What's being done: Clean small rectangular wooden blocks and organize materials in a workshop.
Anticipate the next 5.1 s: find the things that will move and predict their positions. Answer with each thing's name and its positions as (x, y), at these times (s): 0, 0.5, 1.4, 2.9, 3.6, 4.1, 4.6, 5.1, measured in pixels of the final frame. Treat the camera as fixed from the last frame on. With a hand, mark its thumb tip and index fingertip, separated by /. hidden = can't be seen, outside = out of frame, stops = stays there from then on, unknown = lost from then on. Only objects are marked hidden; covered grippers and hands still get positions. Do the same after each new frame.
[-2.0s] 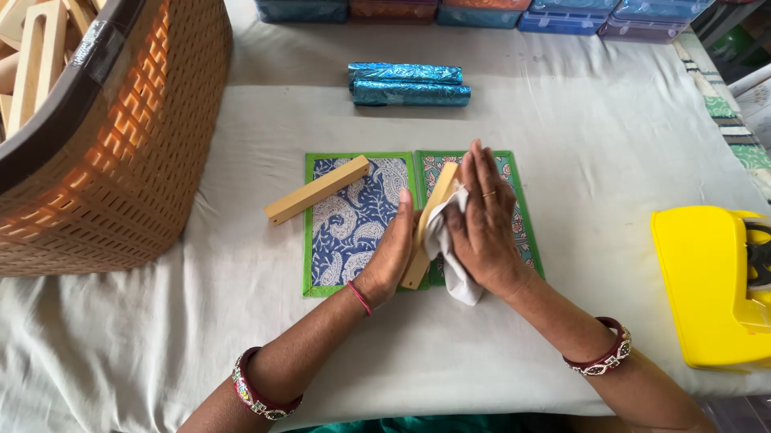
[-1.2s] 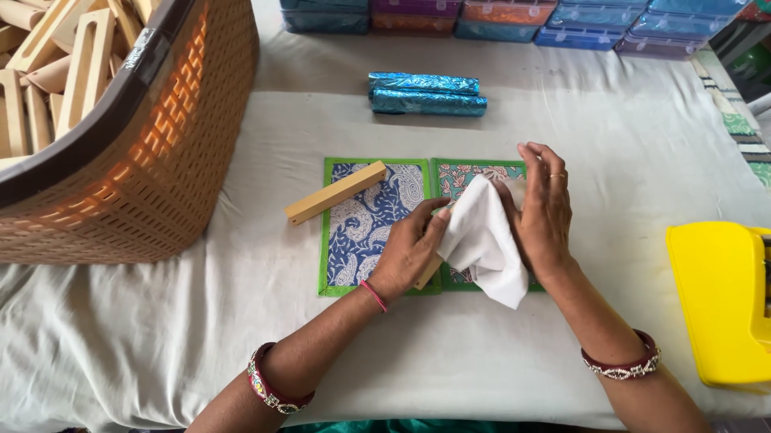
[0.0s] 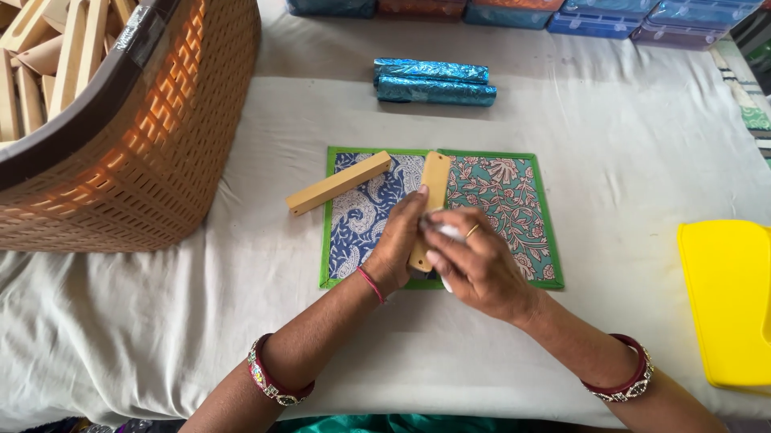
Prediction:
slotted wooden block: (430, 212) (417, 209) (445, 202) (447, 206) (422, 200) (470, 228) (453, 222) (408, 204)
white cloth: (446, 241) (445, 251) (485, 218) (449, 254) (445, 234) (499, 183) (481, 201) (423, 250)
left hand: (420, 189)/(429, 192) (407, 191)/(425, 201) (441, 195)/(445, 186) (430, 187)/(441, 187) (403, 172)/(430, 185) (465, 207)/(463, 193) (449, 200)/(447, 193) (400, 184)/(414, 197)
right hand: (431, 254)/(423, 229) (431, 278)/(433, 275) (501, 190)/(520, 156) (465, 264)/(429, 250) (465, 259)/(437, 239) (504, 202)/(486, 173) (475, 226)/(467, 196) (434, 282)/(409, 268)

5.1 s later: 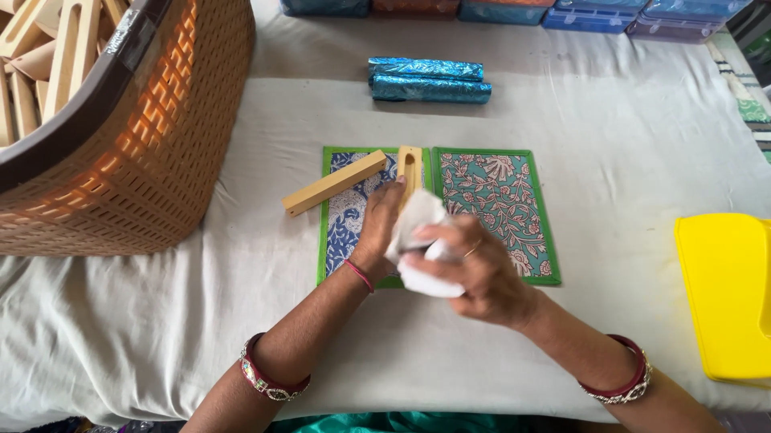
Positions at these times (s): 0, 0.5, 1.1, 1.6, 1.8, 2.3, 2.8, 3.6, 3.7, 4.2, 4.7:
slotted wooden block: (408, 196) (417, 198) (465, 228) (456, 227) (453, 225) (575, 147) (639, 174) stops
slotted wooden block: (335, 183) (335, 183) (335, 183) (335, 183) (335, 183) (347, 176) (426, 186) (451, 203) (445, 191) (455, 191) (457, 189)
white cloth: (424, 244) (472, 203) (509, 198) (501, 201) (482, 195) (597, 158) (609, 172) (493, 159) (459, 186) (480, 179) (460, 228)
left hand: (400, 178)/(415, 192) (407, 177)/(425, 195) (454, 199)/(461, 239) (456, 208)/(465, 200) (450, 200)/(458, 200) (369, 163)/(356, 137) (410, 172)/(419, 176) (433, 192)/(447, 217) (427, 186)/(440, 210) (417, 181)/(443, 175) (410, 180)/(445, 174)
right hand: (434, 277)/(409, 262) (487, 230)/(459, 211) (505, 201)/(499, 165) (480, 207)/(488, 172) (474, 225)/(469, 176) (582, 168)/(606, 147) (584, 155)/(618, 134) (476, 195)/(473, 160) (455, 221)/(449, 184) (465, 228)/(451, 210) (432, 274)/(416, 250)

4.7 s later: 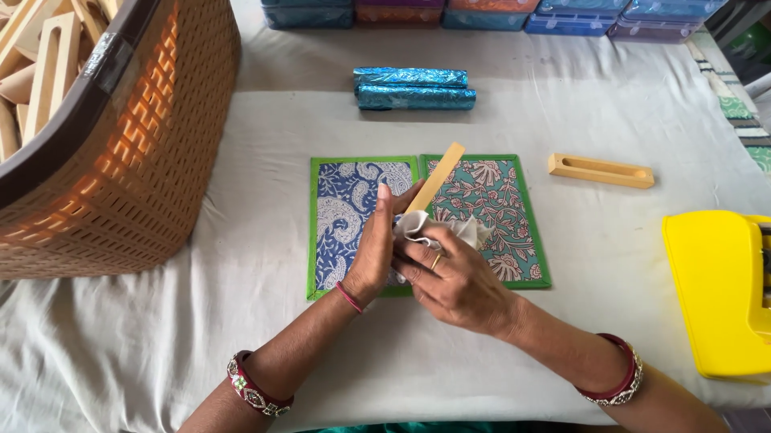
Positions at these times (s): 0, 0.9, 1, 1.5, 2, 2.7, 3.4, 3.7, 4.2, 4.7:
slotted wooden block: (424, 197) (406, 200) (414, 200) (418, 211) (446, 215) (425, 221) (400, 204) (402, 204) (419, 223) (396, 209)
white cloth: (436, 233) (429, 236) (434, 231) (437, 206) (502, 167) (473, 199) (429, 263) (419, 237) (461, 183) (413, 252)
left hand: (382, 191)/(420, 182) (363, 185)/(409, 196) (370, 187)/(408, 198) (406, 201)/(425, 232) (441, 228)/(445, 241) (413, 208)/(420, 225) (389, 199)/(401, 195) (366, 187)/(409, 197) (403, 214)/(420, 208) (380, 194)/(403, 204)
right hand: (413, 280)/(395, 258) (410, 292)/(386, 277) (420, 275)/(402, 269) (435, 240)/(417, 216) (486, 200)/(470, 181) (454, 227)/(447, 189) (417, 285)/(396, 259) (415, 278)/(398, 255) (449, 221)/(441, 188) (409, 296)/(381, 277)

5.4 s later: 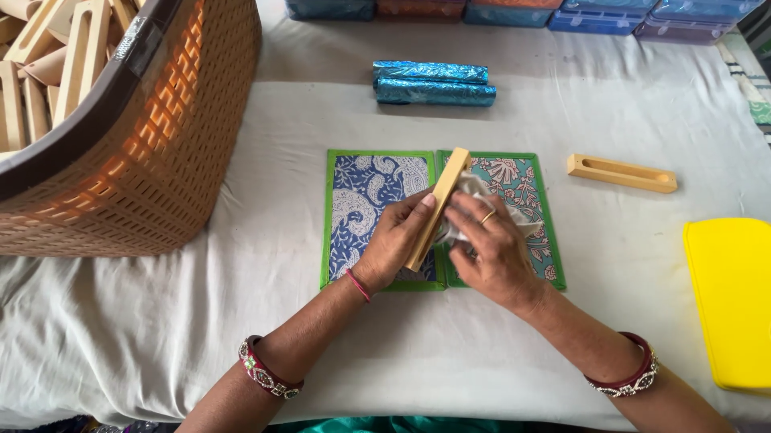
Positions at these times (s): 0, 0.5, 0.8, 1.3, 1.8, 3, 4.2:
slotted wooden block: (437, 209) (403, 194) (414, 198) (436, 217) (450, 235) (421, 211) (405, 211)
white cloth: (479, 207) (432, 241) (461, 237) (455, 209) (480, 208) (434, 248) (425, 244)
left hand: (431, 199)/(444, 195) (388, 180)/(409, 190) (400, 181)/(421, 195) (424, 204)/(440, 198) (448, 218)/(454, 225) (407, 191)/(425, 208) (398, 190)/(419, 186)
right hand: (457, 242)/(448, 205) (424, 282)/(405, 266) (430, 278)/(410, 265) (449, 255)/(433, 239) (493, 216)/(477, 182) (426, 302)/(403, 290) (421, 287)/(399, 259)

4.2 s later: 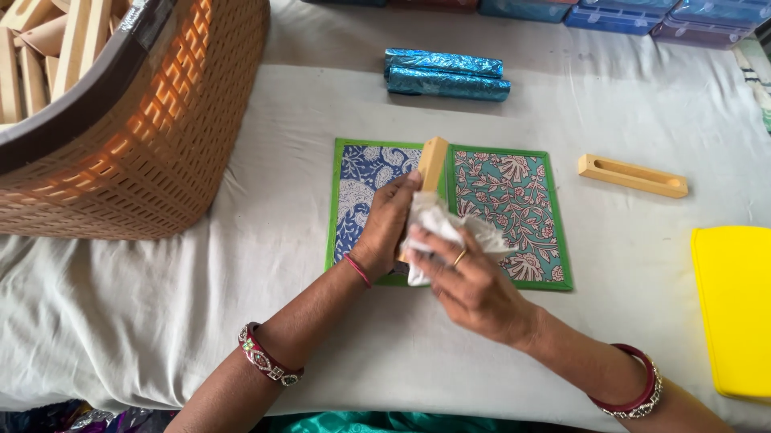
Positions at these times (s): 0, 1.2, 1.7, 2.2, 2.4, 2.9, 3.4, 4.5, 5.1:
slotted wooden block: (422, 198) (428, 203) (428, 195) (449, 221) (437, 207) (427, 193) (440, 200) (462, 224) (456, 222)
white cloth: (443, 233) (459, 241) (435, 241) (485, 181) (465, 205) (471, 229) (475, 228) (507, 200) (495, 211)
left hand: (417, 176)/(437, 173) (427, 180)/(444, 200) (406, 166)/(438, 187) (452, 196)/(458, 214) (433, 184)/(448, 211) (416, 171)/(439, 194) (433, 180)/(448, 204) (477, 234)/(461, 230) (465, 211)/(454, 236)
right hand: (436, 277)/(416, 247) (440, 273)/(431, 255) (425, 289)/(400, 274) (475, 212)/(463, 182) (450, 241)/(441, 210) (451, 271)/(435, 271) (454, 248)/(444, 227) (502, 199)/(498, 175) (492, 206)/(499, 172)

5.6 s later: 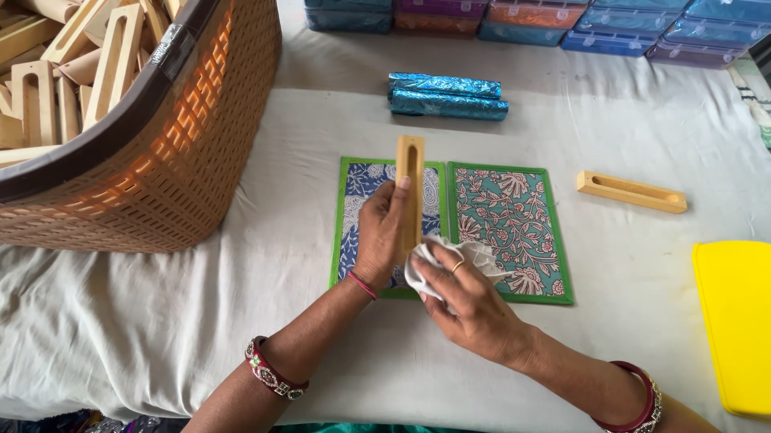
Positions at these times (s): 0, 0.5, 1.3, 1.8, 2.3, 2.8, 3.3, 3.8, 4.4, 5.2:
slotted wooden block: (408, 198) (444, 219) (460, 229) (453, 223) (458, 227) (456, 228) (451, 236) (463, 217) (478, 211) (466, 222)
white cloth: (446, 263) (461, 260) (513, 216) (480, 220) (478, 231) (536, 196) (517, 218) (504, 213) (544, 208) (488, 213)
left hand: (406, 182)/(414, 205) (432, 197)/(445, 194) (470, 220)/(464, 226) (438, 194)/(463, 219) (445, 204)/(464, 220) (454, 250)/(461, 197) (435, 259)/(432, 195) (436, 231)/(434, 205) (434, 233)/(439, 210) (452, 246)/(447, 224)
right hand: (423, 298)/(418, 253) (435, 296)/(417, 289) (510, 216)/(513, 184) (470, 240)/(471, 215) (461, 261)/(455, 246) (537, 197)/(532, 174) (494, 233)/(487, 223) (491, 234)/(483, 221) (511, 227)/(507, 212) (475, 251)/(477, 240)

